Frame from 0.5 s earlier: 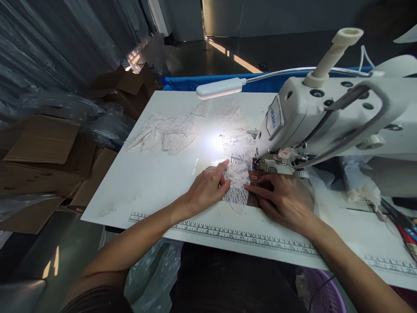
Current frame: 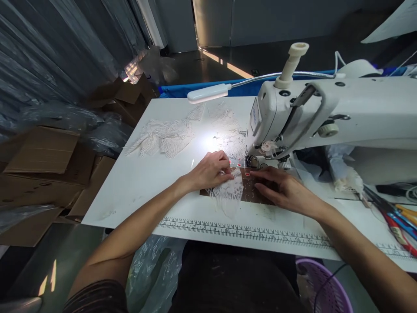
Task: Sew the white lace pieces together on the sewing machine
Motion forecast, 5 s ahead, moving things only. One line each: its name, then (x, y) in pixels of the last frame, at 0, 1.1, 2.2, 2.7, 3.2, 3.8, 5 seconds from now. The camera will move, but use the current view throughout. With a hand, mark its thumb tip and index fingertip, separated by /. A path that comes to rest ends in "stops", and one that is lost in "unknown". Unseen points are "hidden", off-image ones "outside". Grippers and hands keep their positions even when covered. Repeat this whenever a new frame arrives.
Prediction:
white lace piece: (229, 187) (238, 189) (240, 186) (241, 186) (231, 185) (231, 184) (238, 182)
left hand: (235, 178)/(228, 177) (246, 190)/(246, 163) (245, 185)/(241, 161) (248, 188)/(242, 163) (240, 170)/(236, 153) (240, 168)/(240, 160) (242, 198)/(241, 199)
right hand: (256, 188)/(245, 173) (249, 181)/(244, 166) (248, 177)/(248, 165) (247, 177)/(247, 166) (231, 191)/(233, 188) (252, 191)/(238, 183) (262, 189)/(250, 165)

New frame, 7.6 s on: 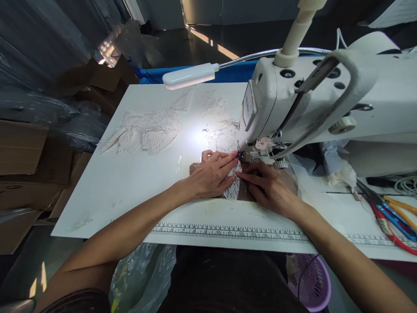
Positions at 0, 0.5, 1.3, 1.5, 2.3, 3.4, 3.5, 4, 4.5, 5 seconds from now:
white lace piece: (231, 178) (231, 177) (233, 173) (234, 169) (230, 164) (233, 161) (232, 161) (232, 161) (231, 158) (226, 148)
left hand: (234, 178)/(239, 163) (234, 179)/(239, 163) (236, 173)/(238, 160) (237, 169)/(237, 159) (233, 186)/(231, 184) (236, 181)/(236, 181) (236, 182)/(235, 182) (235, 184)/(235, 185) (235, 196)/(237, 190) (234, 188)/(238, 181)
right hand: (250, 184)/(236, 177) (250, 185)/(235, 175) (250, 181)/(236, 170) (249, 179)/(238, 167) (262, 176)/(251, 169) (251, 195)/(239, 187) (253, 193)/(240, 187) (252, 178)/(240, 166) (251, 182)/(238, 172) (249, 175)/(240, 164)

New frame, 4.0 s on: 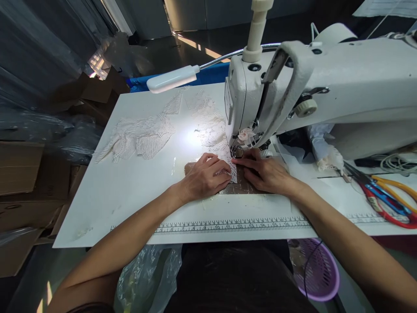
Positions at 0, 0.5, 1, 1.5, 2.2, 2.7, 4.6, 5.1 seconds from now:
white lace piece: (223, 156) (223, 154) (218, 145) (216, 141) (214, 136) (213, 134) (210, 124) (210, 124)
sheer mesh piece: hidden hidden hidden hidden hidden hidden (269, 170) (224, 179)
sheer mesh fabric stack: (285, 162) (285, 162) hidden hidden hidden hidden (291, 172) (253, 182)
left hand: (229, 179)/(229, 180) (230, 190)/(231, 184) (229, 182)/(232, 175) (229, 180)/(232, 167) (230, 176)/(232, 156) (230, 175)/(231, 156) (285, 191)/(281, 184) (208, 191)/(204, 191)
right hand: (246, 171)/(233, 161) (245, 175)/(231, 168) (243, 169)/(233, 160) (244, 171)/(232, 162) (251, 165)/(242, 160) (246, 166)/(243, 157) unknown

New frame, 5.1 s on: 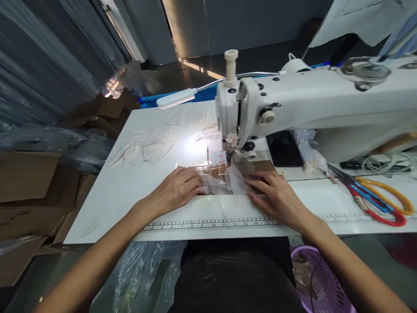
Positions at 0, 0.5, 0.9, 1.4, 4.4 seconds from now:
white lace piece: (208, 132) (208, 132) (208, 132) (205, 156) (186, 145)
sheer mesh piece: (220, 182) (212, 185) (215, 185) (214, 188) (221, 190)
sheer mesh fabric stack: (242, 180) (247, 179) (268, 173) (257, 168) hidden
left hand: (205, 189)/(201, 190) (192, 182)/(195, 185) (190, 164)/(189, 165) (204, 154)/(204, 154) (185, 157)/(186, 164)
right hand: (252, 194)/(246, 181) (257, 184)/(256, 187) (277, 174)/(275, 160) (229, 200)/(217, 193) unknown

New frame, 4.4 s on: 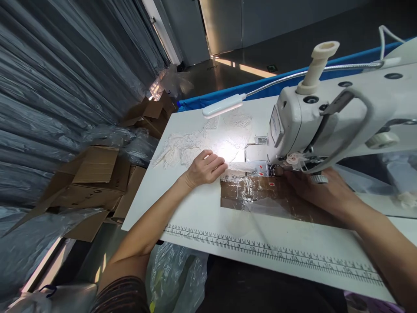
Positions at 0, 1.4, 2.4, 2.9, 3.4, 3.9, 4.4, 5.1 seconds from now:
white lace piece: (225, 152) (232, 144) stops
sheer mesh piece: (261, 204) (261, 204) (270, 212) (268, 199) (266, 194) (264, 191) (267, 194) (266, 195)
left hand: (223, 164)/(223, 171) (233, 158)/(228, 164) (272, 216)/(269, 217) (261, 214)/(259, 199) (252, 197)/(251, 179) (262, 198)/(270, 198) (259, 185)/(253, 186) (248, 174)/(241, 178)

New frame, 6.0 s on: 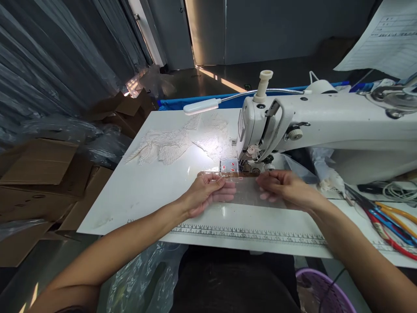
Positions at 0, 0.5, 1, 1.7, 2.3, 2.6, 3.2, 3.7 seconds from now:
sheer mesh piece: (244, 191) (248, 189) (226, 183) (228, 183) (229, 182) (229, 182) (233, 184) (234, 184)
left hand: (229, 181)/(225, 185) (231, 201)/(235, 190) (223, 191)/(222, 174) (221, 181)/(215, 164) (222, 185)/(218, 166) (221, 186)/(218, 167) (236, 182)/(239, 180) (236, 177)/(242, 170)
right hand: (259, 183)/(261, 187) (261, 185)/(271, 185) (236, 183)/(232, 178) (248, 186)/(237, 179) (252, 191)/(239, 184) (251, 198)/(238, 193) (250, 196)/(238, 191) (249, 190)/(238, 183)

